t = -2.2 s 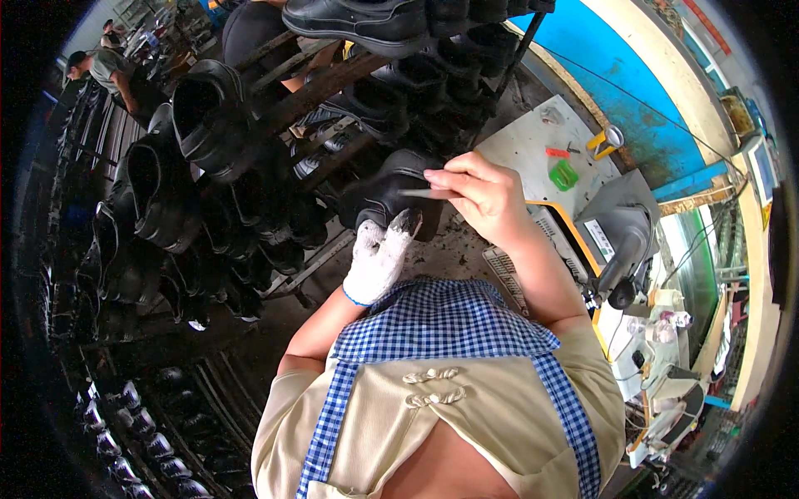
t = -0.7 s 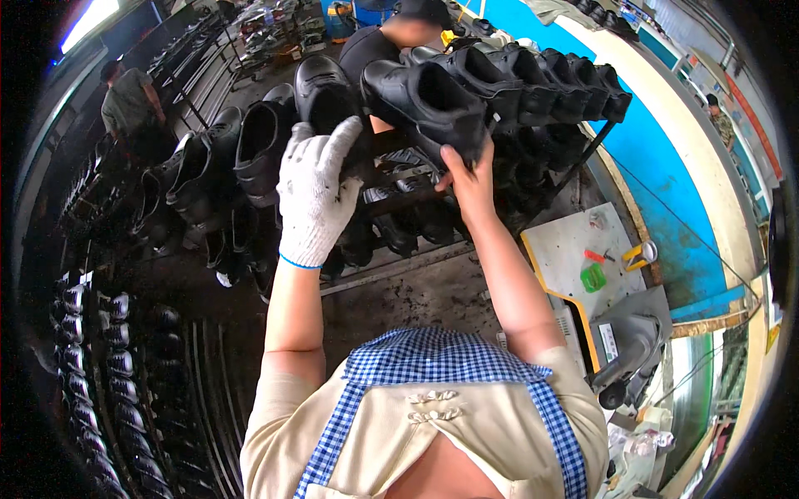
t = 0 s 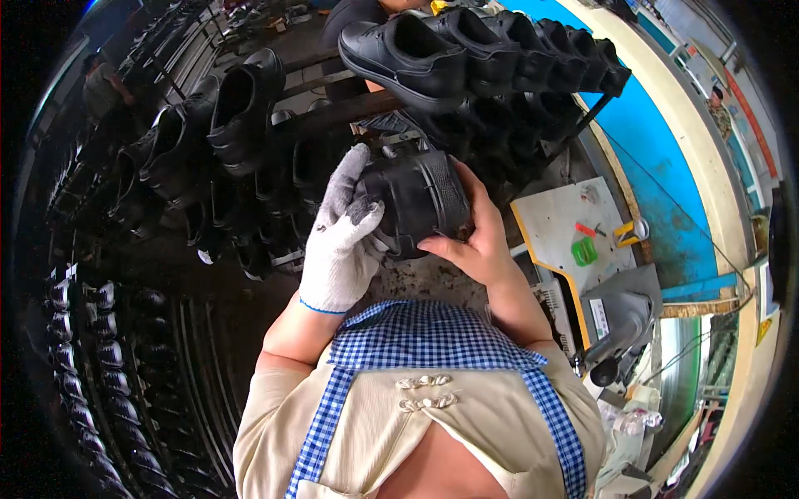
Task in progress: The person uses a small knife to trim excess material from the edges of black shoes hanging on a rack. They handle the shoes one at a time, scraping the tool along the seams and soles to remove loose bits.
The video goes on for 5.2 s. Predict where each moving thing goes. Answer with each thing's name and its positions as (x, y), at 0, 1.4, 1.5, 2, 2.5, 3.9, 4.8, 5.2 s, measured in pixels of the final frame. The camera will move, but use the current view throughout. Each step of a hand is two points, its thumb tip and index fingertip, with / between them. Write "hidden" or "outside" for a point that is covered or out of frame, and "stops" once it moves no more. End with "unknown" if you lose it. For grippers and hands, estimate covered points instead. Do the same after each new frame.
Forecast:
black leather shoe: (412, 202) (452, 228) (453, 227) (443, 218) (443, 219) (430, 206) (338, 79) (338, 75)
black leather shoe: (246, 112) (246, 112) (246, 112) (246, 112) (246, 112) (246, 112) (247, 96) (267, 150)
small trimming knife: hidden (468, 250) (456, 256) (456, 280) hidden hidden (368, 150) (382, 149)
left hand: (376, 208)/(364, 152) (444, 251)/(437, 195) (441, 255)/(440, 196) (433, 232)/(419, 181) (446, 295)/(468, 293) (357, 150)/(355, 136) (242, 135)/(226, 118) (275, 252)/(254, 205)
right hand: (418, 248)/(449, 162) (483, 250)/(477, 234) (482, 248)/(481, 237) (468, 273)/(473, 266) (498, 255)/(489, 229) (502, 242)/(460, 252) (378, 107)/(334, 130) (348, 190)/(339, 174)

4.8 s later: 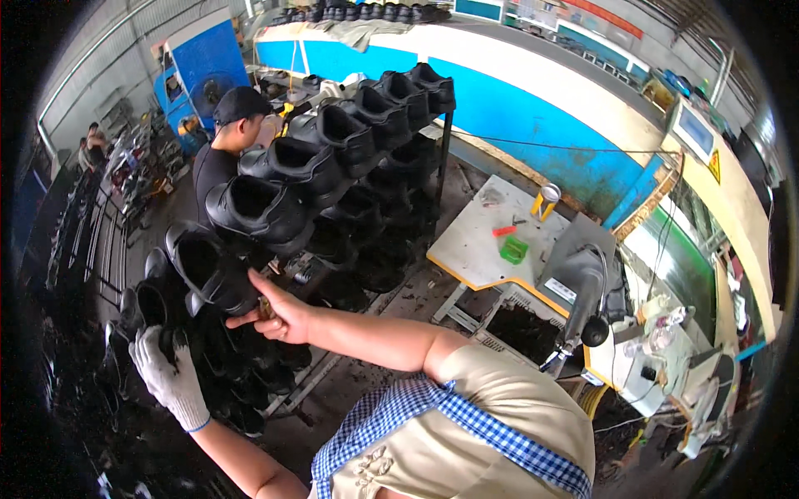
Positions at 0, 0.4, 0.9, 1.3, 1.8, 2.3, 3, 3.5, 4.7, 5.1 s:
black leather shoe: (160, 306) (191, 351) (269, 382) (281, 376) (280, 375) (284, 367) (302, 363) (318, 346) (320, 339) (306, 340)
small trimming knife: (265, 306) (273, 301) (299, 351) (308, 347) (313, 381) (314, 356) (350, 331) hidden (350, 322) (336, 329)
left hand: (172, 339)/(154, 330) (233, 419)/(205, 392) (227, 418)/(234, 387) (272, 401)/(262, 375) (305, 400)/(285, 376) (303, 390)/(291, 369) (304, 384)/(297, 360) (278, 357)/(290, 337) (329, 363)/(323, 339) (325, 364)/(319, 345)
right hand: (252, 269)/(233, 302) (265, 347)/(255, 335) (306, 405)/(263, 345) (304, 380)/(272, 348) (314, 366)/(289, 361) (301, 357)/(302, 340) (326, 352)/(309, 325) (342, 344)/(313, 331) (362, 331)/(345, 307) (367, 348)/(342, 333)

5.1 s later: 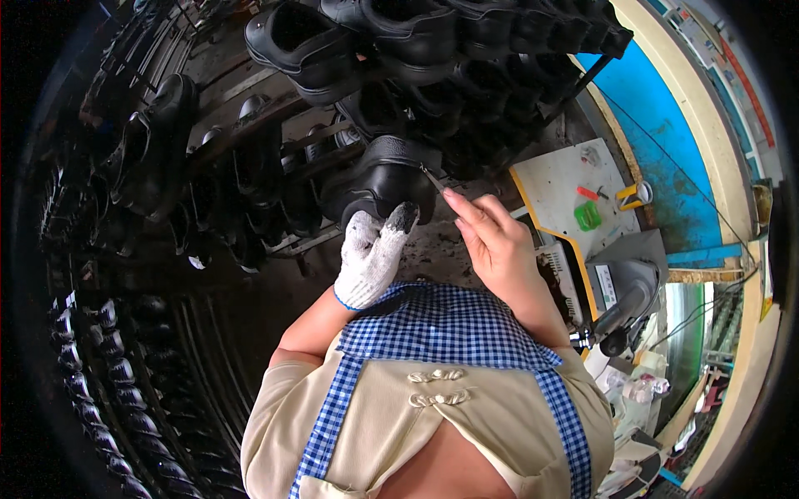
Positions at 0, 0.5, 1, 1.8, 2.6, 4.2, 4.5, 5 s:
black leather shoe: (385, 185) (384, 183) (393, 184) (376, 202) (399, 203) (375, 251) (376, 249) (329, 197)
small trimming knife: (439, 186) (434, 185) (473, 196) (448, 178) hidden (424, 197) (416, 194) hidden
left hand: (403, 220)/(404, 196) (402, 214)/(403, 196) (408, 217)/(415, 203) (423, 286)/(431, 255) (358, 207)/(320, 157) (373, 229)/(368, 170) (378, 228)/(372, 172) (255, 163)/(255, 136)
right hand: (461, 224)/(448, 193) (455, 225)/(443, 192) (452, 197)/(454, 168) (446, 220)/(432, 193) (445, 228)/(428, 215) (465, 211)/(440, 200) (460, 205)/(436, 196) (427, 265)/(420, 196)

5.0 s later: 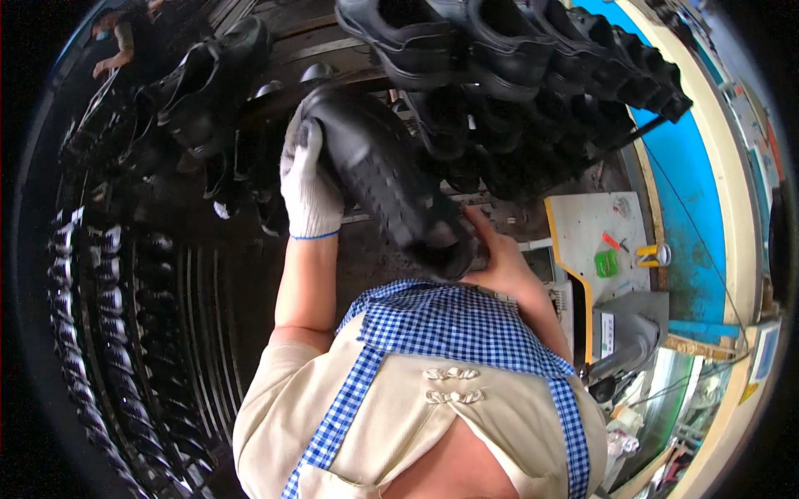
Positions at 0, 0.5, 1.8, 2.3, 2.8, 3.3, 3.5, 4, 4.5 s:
black leather shoe: (387, 181) (423, 155) (339, 49) stops
black leather shoe: (212, 87) (212, 87) (324, 223) (313, 228) (345, 240) (359, 244) (356, 248) (409, 282) (433, 283)
small trimming knife: hidden hidden (394, 186) hidden hidden hidden hidden (419, 237) (454, 234)
left hand: (322, 127)/(326, 100) (319, 126)/(311, 100) (279, 246)/(272, 223) (386, 294)/(387, 267) (269, 251)/(232, 232) (327, 250)/(278, 232) (334, 255)/(284, 231) (416, 262)/(381, 221) (438, 267)/(408, 224)
right hand: (457, 270)/(468, 203) (507, 230)/(486, 198) (362, 251)/(349, 160) (396, 203)/(369, 195) (426, 219)/(400, 216) (396, 273)/(380, 255) (399, 262)/(385, 239) (451, 241)/(430, 232) (487, 236)/(468, 228)

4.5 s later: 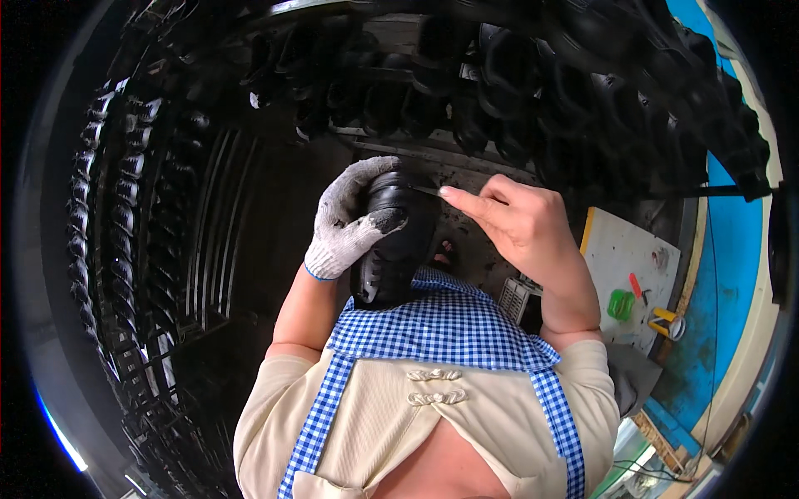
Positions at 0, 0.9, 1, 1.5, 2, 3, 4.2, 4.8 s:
black leather shoe: (393, 237) (377, 237) (375, 237) (354, 243) (354, 246) (353, 247) (328, 190) (358, 145)
small trimming knife: (434, 191) (424, 183) (413, 178) (373, 163) (375, 132) (414, 170) hidden hidden
left hand: (401, 222)/(392, 163) (386, 220)/(375, 158) (380, 214)/(370, 154) (357, 212)/(341, 146) (366, 218)/(346, 147) (367, 213)/(349, 147) (236, 156)/(233, 135) (236, 153)/(237, 133)
right hand: (477, 210)/(450, 190) (465, 198)/(444, 184) (454, 191)/(430, 178) (413, 179)/(388, 165) (402, 156)/(388, 138) (454, 187)/(424, 175) (428, 243)/(419, 172) (486, 229)/(480, 154)

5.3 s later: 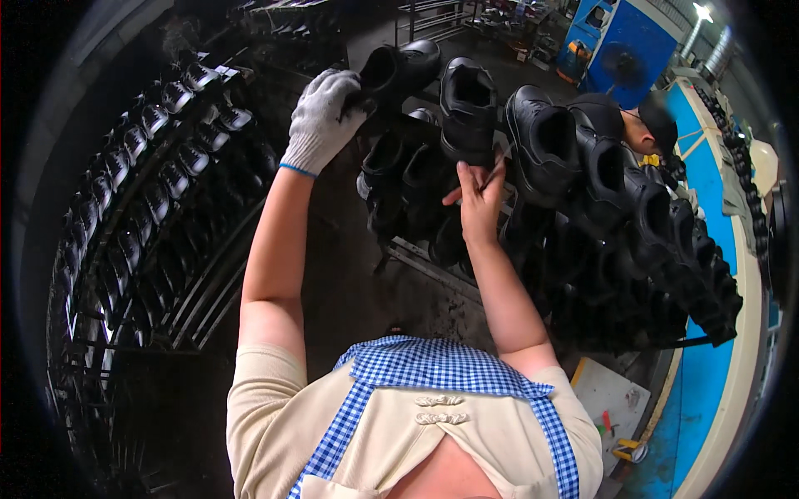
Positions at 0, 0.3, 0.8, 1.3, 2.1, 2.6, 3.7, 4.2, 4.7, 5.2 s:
black leather shoe: (468, 110) (464, 126) stops
black leather shoe: (392, 75) (325, 159) (375, 260) (376, 261) (384, 236) (378, 274) (394, 305) (400, 316) (357, 258) (388, 246)
small trimming knife: (492, 175) (408, 248) (409, 264) (410, 279) hidden hidden (429, 287) (447, 289) hidden hidden
left hand: (364, 106)/(355, 89) (310, 195)/(311, 186) (366, 273)/(374, 254) (397, 282)/(394, 266) (403, 325)/(410, 301) (336, 242)/(323, 216) (418, 285)/(420, 248) (429, 300)/(434, 264) (294, 213)/(311, 199) (295, 214)/(307, 202)
right hand: (461, 165)/(490, 143) (399, 266)/(414, 214) (401, 276)/(401, 239) (415, 255)/(413, 250) (431, 271)/(419, 252) (432, 296)/(419, 294) (450, 271)/(442, 261) (457, 285)/(456, 278) (424, 326)/(424, 271) (447, 291)/(446, 246)

